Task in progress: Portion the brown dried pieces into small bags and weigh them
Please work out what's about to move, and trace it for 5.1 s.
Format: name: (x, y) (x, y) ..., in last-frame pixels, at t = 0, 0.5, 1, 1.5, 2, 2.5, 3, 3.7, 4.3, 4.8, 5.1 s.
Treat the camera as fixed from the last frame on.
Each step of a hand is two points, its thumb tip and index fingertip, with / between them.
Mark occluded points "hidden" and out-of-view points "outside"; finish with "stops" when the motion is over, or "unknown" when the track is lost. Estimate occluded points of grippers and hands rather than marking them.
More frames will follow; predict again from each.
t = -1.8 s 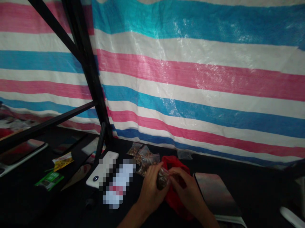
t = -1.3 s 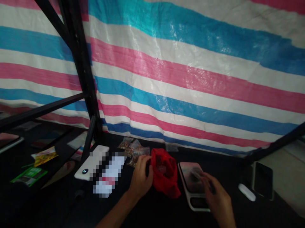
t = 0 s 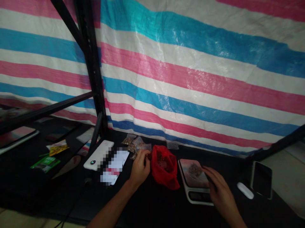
small clear zip bag of brown pieces: (195, 170) (190, 171) (173, 167) (180, 166) (194, 169) (194, 169) (194, 169) (193, 168) (148, 152) (150, 157) (149, 157)
left hand: (146, 157)/(151, 155) (146, 158)/(151, 155) (145, 158)/(150, 155) (145, 159)/(151, 156) (146, 159)/(151, 156) (146, 158)/(151, 157) (146, 158)/(151, 157) (147, 159)/(152, 158) (147, 157)/(149, 149) (148, 154)/(150, 156) (150, 155)/(151, 155)
right hand: (210, 184)/(200, 172) (193, 172)/(186, 165) (176, 170)/(170, 165) (179, 168)/(176, 164) (208, 179)/(202, 163) (221, 188)/(216, 182) (219, 187)/(214, 183) (194, 169)/(189, 157) (151, 160)/(152, 143) (155, 153)/(153, 156) (154, 155)/(153, 156)

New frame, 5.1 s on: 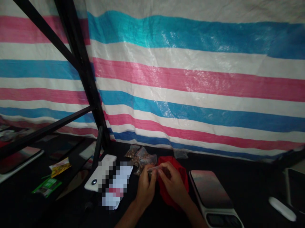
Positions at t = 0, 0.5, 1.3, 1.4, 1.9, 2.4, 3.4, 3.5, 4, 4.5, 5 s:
small clear zip bag of brown pieces: (153, 172) (155, 174) (153, 169) (150, 163) stops
small clear zip bag: hidden hidden hidden hidden hidden hidden (158, 174) (158, 173) (157, 177) (158, 191) (135, 198)
red plastic bag of dried pieces: (173, 179) (173, 179) (173, 179) (172, 181) (174, 183) (171, 182) (169, 181) (169, 181) (169, 181) (166, 184) (165, 192)
left hand: (155, 169)/(156, 168) (153, 170)/(156, 170) (150, 166)/(151, 164) (148, 164)/(146, 157) (165, 188)/(169, 174) (159, 180)/(159, 165) (161, 184)/(158, 165) (160, 182)/(158, 164) (156, 176)/(160, 169) (158, 195)/(159, 186) (143, 191)/(140, 189)
right hand: (159, 168)/(158, 170) (160, 171)/(160, 174) (167, 164)/(165, 164) (176, 159)/(173, 159) (172, 171)/(171, 161) (181, 164)/(185, 171) (162, 179)/(161, 180) (162, 180)/(159, 181) (165, 178)/(164, 178) (166, 190)/(164, 181) (175, 192)/(167, 187)

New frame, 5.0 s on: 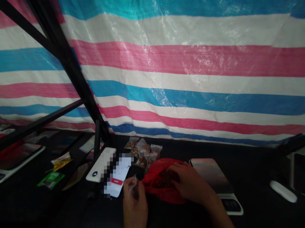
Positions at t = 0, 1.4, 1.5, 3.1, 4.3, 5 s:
small clear zip bag: (134, 188) (140, 187) (139, 188) (160, 173) (163, 168) (162, 164)
red plastic bag of dried pieces: (163, 181) (166, 181) (167, 182) (174, 182) (172, 178) (171, 176)
small clear plastic scoop cup: (168, 177) (172, 180) (172, 181) (175, 176) (173, 173) (172, 167)
left hand: (142, 181)/(139, 179) (159, 188)/(150, 178) (156, 187)/(149, 179) (159, 182)/(166, 174) (161, 176)/(165, 170) (160, 166)/(164, 167)
right hand: (174, 180)/(166, 176) (176, 186)/(167, 177) (176, 187)/(169, 178) (180, 183)/(172, 173) (177, 176)/(167, 169) (176, 172)/(168, 164)

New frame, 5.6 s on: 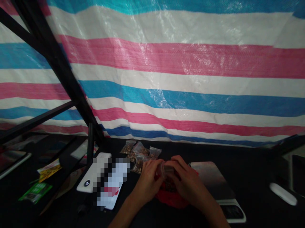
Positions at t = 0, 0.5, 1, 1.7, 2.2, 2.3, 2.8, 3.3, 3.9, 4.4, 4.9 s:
small clear zip bag: (161, 171) (161, 175) (159, 176) (159, 179) (157, 171) (154, 170) (160, 176) (161, 180) (158, 174) (157, 172) (159, 175)
red plastic bag of dried pieces: (173, 189) (173, 189) (173, 189) (173, 189) (173, 189) (173, 189) (170, 184) (172, 187) (169, 184) (168, 186) (173, 181)
small clear plastic scoop cup: (168, 170) (163, 173) (165, 175) (174, 174) (171, 175) (170, 177) (172, 177) (174, 179) (169, 178) (170, 179) (176, 173)
left hand: (161, 175)/(165, 163) (162, 176)/(165, 171) (164, 175)/(164, 172) (166, 181)/(162, 178) (155, 176)/(158, 172) (157, 172)/(157, 170) (159, 181)/(161, 175) (158, 184)/(164, 179) (158, 179)/(160, 172) (157, 174)/(159, 171) (167, 180)/(164, 175)
right hand: (172, 173)/(161, 166) (169, 179)/(157, 170) (165, 179)/(159, 170) (181, 174)/(171, 169) (181, 175)/(167, 167) (180, 177)/(166, 170) (181, 175)/(167, 169) (184, 180)/(168, 172) (177, 181)/(167, 174) (177, 184)/(169, 177) (182, 177)/(176, 167)

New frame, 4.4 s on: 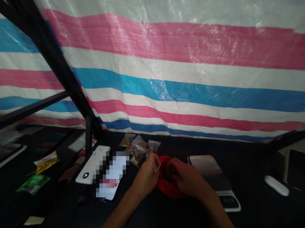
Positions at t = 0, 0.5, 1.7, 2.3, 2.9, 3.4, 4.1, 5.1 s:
small clear zip bag: (156, 165) (158, 168) (156, 163) (160, 168) (158, 166) (172, 195) (158, 168) (159, 170)
red plastic bag of dried pieces: (168, 178) (173, 174) (173, 172) (175, 176) (175, 176) (175, 176) (173, 173) (174, 174)
small clear plastic scoop cup: (169, 171) (175, 166) hidden (165, 164) (167, 163) (177, 165) (177, 168) (170, 166)
left hand: (157, 167)/(159, 164) (166, 172)/(164, 168) (163, 167)/(161, 161) (163, 169)/(165, 163) (162, 163)/(161, 163) (173, 184)/(171, 191) (163, 174)/(162, 168) (169, 169)/(166, 170)
right hand: (176, 176)/(168, 169) (181, 170)/(176, 160) unknown

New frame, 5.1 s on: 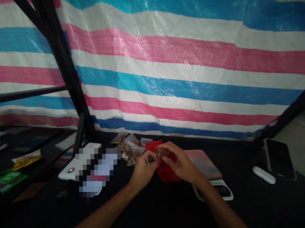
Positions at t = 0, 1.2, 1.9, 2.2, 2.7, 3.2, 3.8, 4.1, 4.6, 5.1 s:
small clear zip bag: (151, 160) (147, 159) (151, 159) (152, 160) (153, 160) (147, 157) (147, 156) stops
small clear plastic scoop cup: (161, 153) (167, 162) (163, 152) (156, 155) (171, 156) (166, 159) (163, 161) (164, 160) (167, 158) (164, 160)
left hand: (160, 158)/(158, 160) (160, 162)/(154, 153) (156, 161)/(155, 158) (158, 161)/(158, 157) (161, 168)/(155, 160) (156, 163)/(151, 153) (155, 161)/(151, 152) (155, 159)/(150, 152) (151, 161)/(150, 152) (154, 159)/(153, 150)
right hand: (163, 157)/(157, 149) (170, 168)/(162, 163) (166, 157)/(159, 149) (164, 158)/(151, 154) (177, 160)/(166, 157) (170, 163)/(162, 157) (166, 165)/(158, 158) (167, 164)/(158, 158) (173, 159)/(164, 154) (167, 165)/(160, 159)

